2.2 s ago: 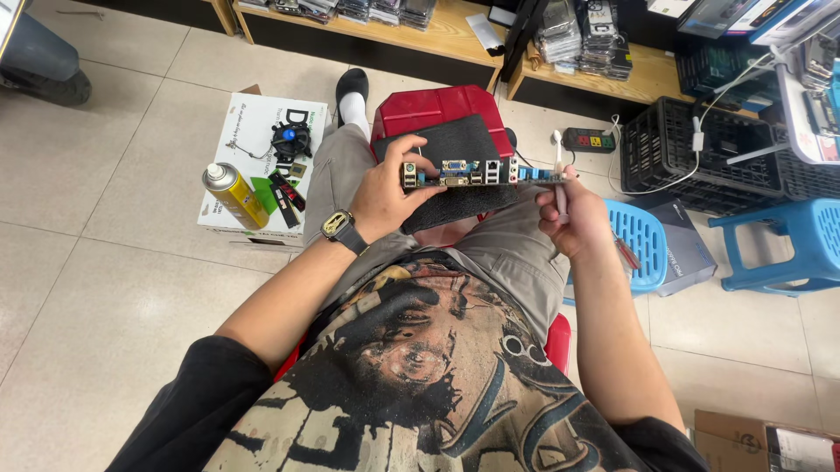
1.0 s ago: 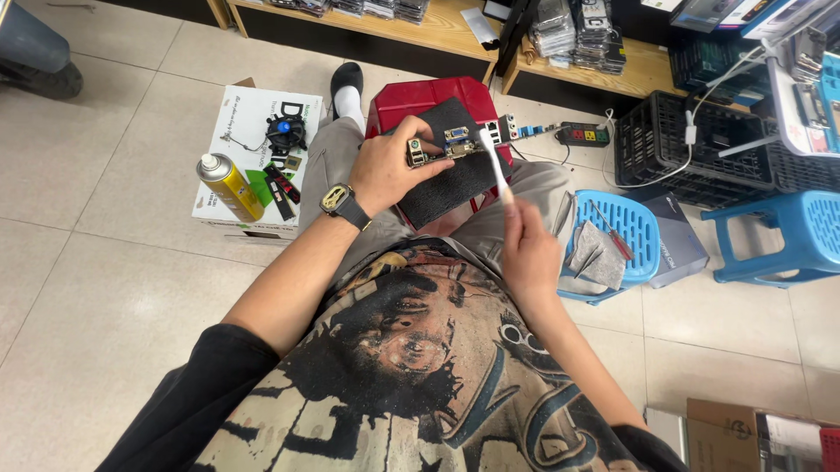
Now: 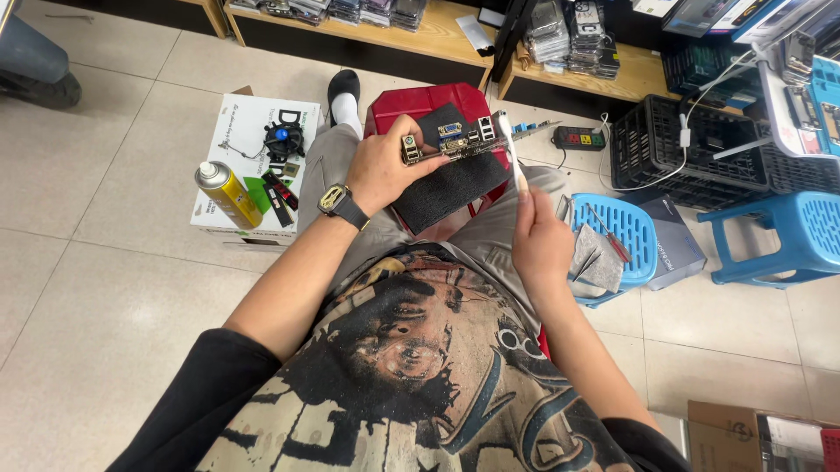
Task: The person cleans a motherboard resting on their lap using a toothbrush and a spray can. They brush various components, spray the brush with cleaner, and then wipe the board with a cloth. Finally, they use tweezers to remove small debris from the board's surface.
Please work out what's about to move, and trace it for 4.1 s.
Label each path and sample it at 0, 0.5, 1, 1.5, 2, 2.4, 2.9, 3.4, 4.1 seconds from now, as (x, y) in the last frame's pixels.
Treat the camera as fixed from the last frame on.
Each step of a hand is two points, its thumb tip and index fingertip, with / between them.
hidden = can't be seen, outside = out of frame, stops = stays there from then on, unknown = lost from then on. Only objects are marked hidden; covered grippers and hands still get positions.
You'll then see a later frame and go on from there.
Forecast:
black and blue motherboard: (478, 138) (475, 140) (478, 143) (480, 135) (473, 136) (486, 156) (489, 161) (493, 161) (486, 153)
white toothbrush: (514, 157) (511, 163) (498, 167) (489, 163) (487, 157) (501, 174) (503, 172) (517, 176) (521, 170)
left hand: (442, 162)/(416, 143) (446, 166)/(417, 144) (446, 165)/(419, 146) (447, 161)/(419, 142) (447, 164)/(416, 145) (457, 184)/(428, 170) (463, 190)/(434, 171) (470, 191)/(438, 176) (461, 183)/(431, 170)
right hand: (520, 198)/(523, 192) (516, 204)/(521, 193) (500, 216)/(501, 179) (489, 209)/(487, 175) (488, 200)/(486, 170) (523, 212)/(520, 188) (523, 191)/(521, 183) (540, 189)/(529, 185) (558, 200)/(550, 186)

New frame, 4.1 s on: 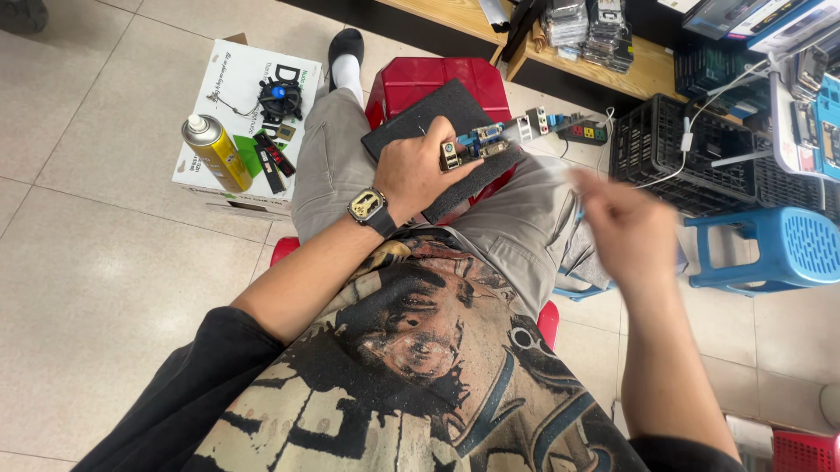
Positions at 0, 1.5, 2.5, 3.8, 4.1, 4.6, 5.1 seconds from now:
black and blue motherboard: (509, 134) (505, 132) (501, 135) (489, 114) (481, 94) (479, 93) (472, 88)
white toothbrush: (545, 156) (515, 137) (519, 132) (616, 103) (586, 113) (552, 116) (533, 140)
black foam pad: (442, 149) (442, 149) (442, 149) (442, 149) (442, 149) (464, 157) (461, 157)
left hand: (477, 163)/(447, 145) (475, 164)/(446, 144) (475, 160)/(444, 138) (460, 128)/(432, 106) (446, 85)/(422, 54) (436, 88)/(420, 51) (430, 75)/(411, 39)
right hand: (580, 193)/(573, 176) (554, 129)/(547, 126) (558, 125)/(548, 119) (586, 116)/(567, 143) (551, 130)/(536, 140) (523, 138)/(521, 150) (511, 158)/(513, 161)

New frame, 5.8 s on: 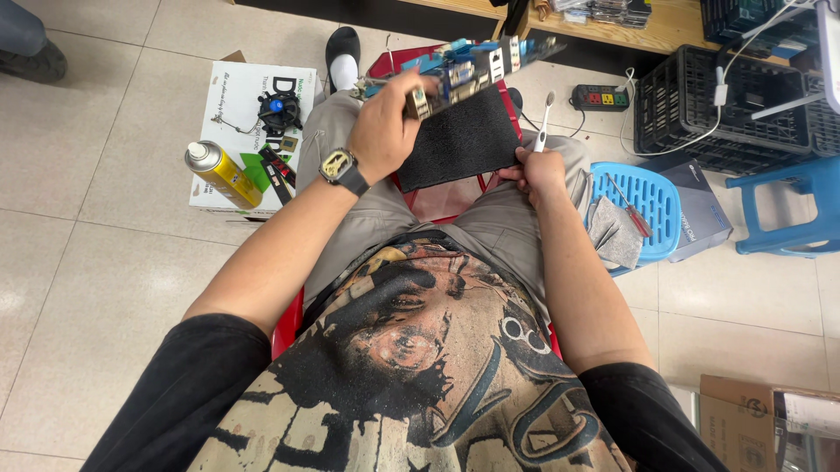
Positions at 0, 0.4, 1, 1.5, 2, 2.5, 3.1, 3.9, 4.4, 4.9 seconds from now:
black and blue motherboard: (470, 72) (452, 120) (447, 126) (445, 125) (438, 116) (436, 119) (433, 119) (437, 134) stops
white toothbrush: (543, 128) (543, 131) (530, 128) (562, 131) (544, 138) (531, 129) (505, 115) (501, 131) stops
black foam pad: (458, 136) (463, 168) (459, 179) (452, 180) (439, 173) hidden hidden hidden hidden hidden
left hand: (417, 108)/(424, 82) (432, 155)/(440, 145) (414, 156)/(421, 158) (404, 144)/(414, 154) (370, 157)/(376, 132) (360, 160)/(370, 132) (383, 120)/(373, 127) (414, 136)/(371, 129) (410, 129)/(379, 131) (402, 126)/(367, 122)
right hand: (520, 150)/(524, 155) (529, 148)/(528, 154) (518, 161)/(524, 153) (534, 158)/(532, 156) (518, 157)/(522, 158) (517, 145)/(509, 161) (499, 135)/(503, 137) (502, 157)/(506, 154) stops

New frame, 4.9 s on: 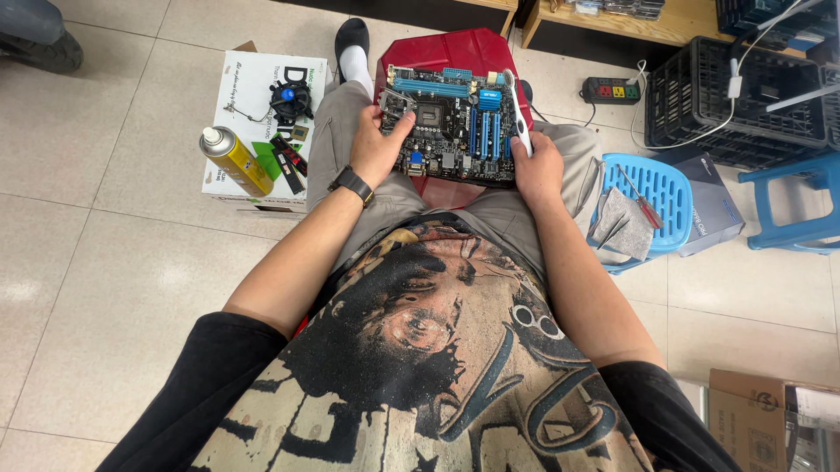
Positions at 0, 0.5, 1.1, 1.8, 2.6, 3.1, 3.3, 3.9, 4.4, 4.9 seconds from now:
left hand: (414, 111)/(379, 108) (394, 102)/(383, 106) (386, 99)/(381, 96) (393, 101)/(386, 95) (395, 105)/(391, 99) (396, 105)/(396, 103) (398, 107)/(395, 105) (414, 118)/(396, 134) (418, 126)/(389, 132) (409, 110)/(403, 121)

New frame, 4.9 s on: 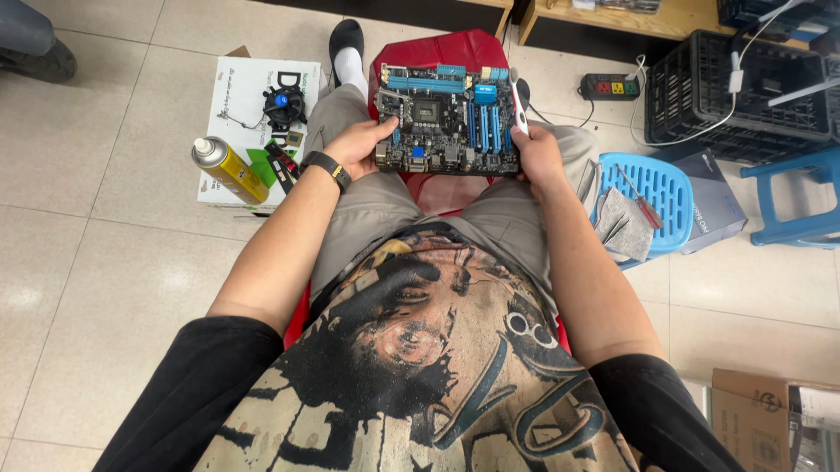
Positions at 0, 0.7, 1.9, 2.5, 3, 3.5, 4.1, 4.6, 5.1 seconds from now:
white toothbrush: (518, 106) (564, 122) (500, 171) (459, 154) (464, 145) (463, 146) (457, 149) (452, 152) (442, 149)
yellow spray can: (232, 170) hidden (320, 184) (408, 163) (407, 165) (404, 171) (381, 168) (372, 174) (387, 177)
left hand: (401, 116)/(397, 126) (224, 102)/(196, 102) (352, 161)/(284, 91) (452, 160)/(422, 95) (446, 156)/(427, 96) (438, 157)/(429, 103) (412, 141)/(374, 83) (391, 147)/(362, 94) (422, 161)/(393, 99)
right hand: (512, 127)/(510, 138) (553, 146)/(550, 164) (503, 211)/(486, 189) (467, 205)/(463, 170) (472, 197)/(468, 156) (470, 194)/(467, 152) (465, 196)/(461, 155) (462, 200)/(458, 161) (454, 200)/(450, 157)

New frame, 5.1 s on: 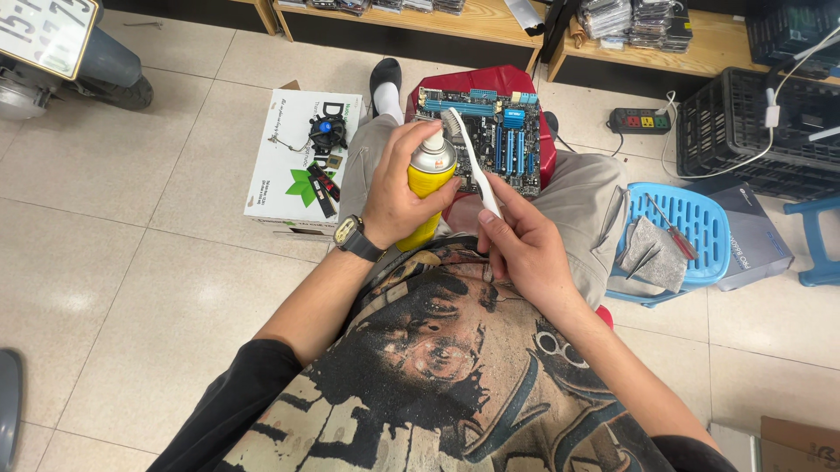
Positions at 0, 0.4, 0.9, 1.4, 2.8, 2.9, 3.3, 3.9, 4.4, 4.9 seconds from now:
white toothbrush: (476, 168) (476, 169) (469, 175) (470, 177) (493, 124) (483, 139) (473, 143) (484, 139) (485, 137) (486, 148)
yellow spray can: (425, 191) (424, 193) (426, 190) (427, 190) (283, 180) (284, 185) (293, 179) (308, 168) (326, 140) (310, 153)
left hand: (458, 178)/(435, 123) (456, 180)/(433, 126) (458, 172)/(434, 124) (457, 164)/(435, 120) (295, 165)/(242, 144) (297, 177)/(248, 154) (310, 157)/(264, 133) (376, 140)/(363, 123) (335, 162)/(312, 132) (345, 153)/(339, 128)
right hand: (486, 214)/(483, 176) (488, 216)/(483, 178) (477, 223)/(475, 184) (474, 226)/(476, 187) (502, 154)/(506, 133) (495, 164)/(493, 147) (488, 169)/(481, 153) (490, 158)/(490, 146) (499, 151)/(497, 141) (502, 168)/(498, 157)

